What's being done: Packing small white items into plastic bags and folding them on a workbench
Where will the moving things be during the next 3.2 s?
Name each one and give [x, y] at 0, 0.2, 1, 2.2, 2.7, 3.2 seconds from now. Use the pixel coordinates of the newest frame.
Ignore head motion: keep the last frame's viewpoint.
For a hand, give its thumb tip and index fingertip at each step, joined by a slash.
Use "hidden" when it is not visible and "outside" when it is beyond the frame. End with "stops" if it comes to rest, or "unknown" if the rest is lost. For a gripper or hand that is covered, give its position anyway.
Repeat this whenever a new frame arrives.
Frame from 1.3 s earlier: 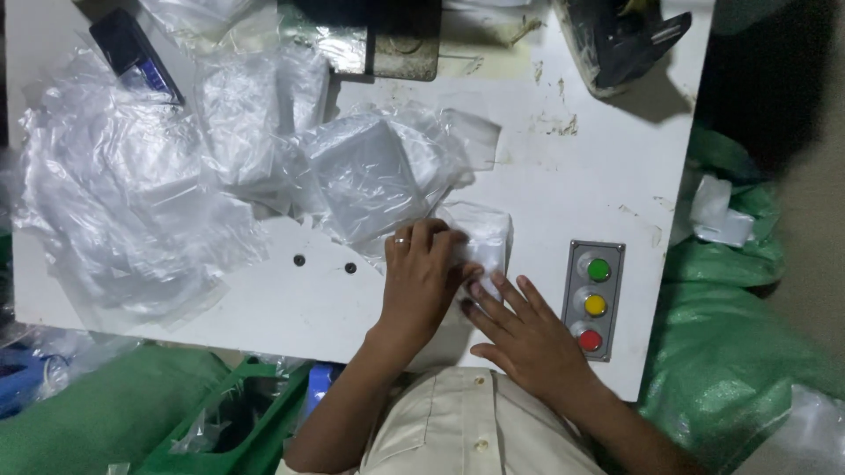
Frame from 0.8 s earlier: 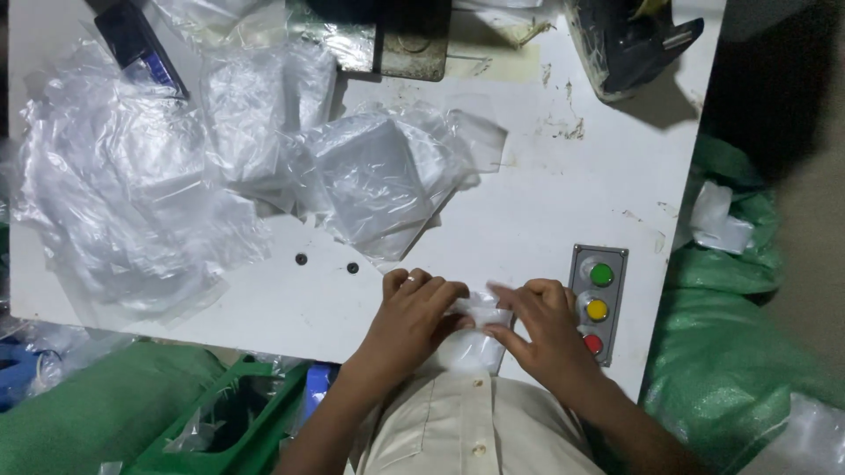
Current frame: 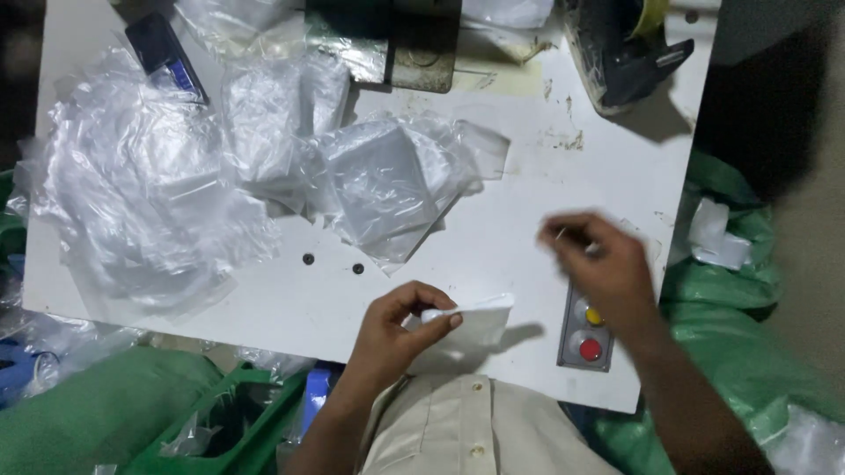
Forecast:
clear plastic bag with white contents: [469, 323] [457, 283] [488, 269] hidden hidden hidden
clear plastic bag with white contents: [378, 181] [378, 181] [378, 181] [488, 283] [479, 333] [472, 338]
left hand: [460, 325]/[449, 312] [446, 310]/[439, 310] [506, 298]/[502, 305] [491, 285]/[484, 271] [470, 322]/[461, 314] [468, 315]/[454, 302]
right hand: [544, 246]/[543, 222] [729, 8]/[739, 16] [514, 282]/[523, 308] [486, 353]/[489, 313] [490, 331]/[495, 313] [484, 334]/[483, 316]

